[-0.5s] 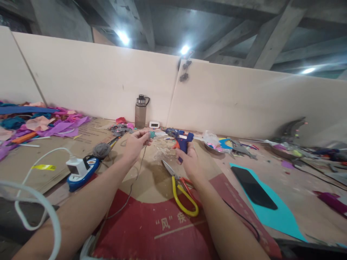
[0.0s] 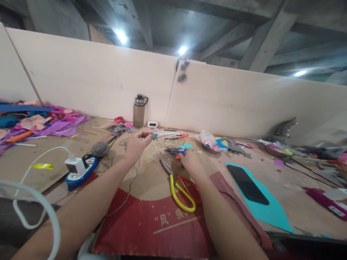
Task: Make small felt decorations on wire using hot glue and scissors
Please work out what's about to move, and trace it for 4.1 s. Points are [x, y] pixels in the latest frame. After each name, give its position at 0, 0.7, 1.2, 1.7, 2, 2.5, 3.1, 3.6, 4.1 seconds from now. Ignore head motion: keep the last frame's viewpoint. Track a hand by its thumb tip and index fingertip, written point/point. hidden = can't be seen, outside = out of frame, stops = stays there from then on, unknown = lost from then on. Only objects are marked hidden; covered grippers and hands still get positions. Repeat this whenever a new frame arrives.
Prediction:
blue hot glue gun: [179, 152] [184, 157] stops
small teal felt decoration on wire with grey yarn: [154, 136] [156, 140] [157, 140] [158, 140] [158, 141] [160, 143] stops
left hand: [153, 135]/[153, 135] [157, 140]/[158, 139] [157, 139]/[156, 140] [157, 139]/[157, 140] [158, 139]/[157, 141] [160, 140]/[159, 142] stops
right hand: [179, 152]/[184, 154] [160, 141]/[160, 141] [160, 141]/[159, 144] [160, 140]/[160, 144] stops

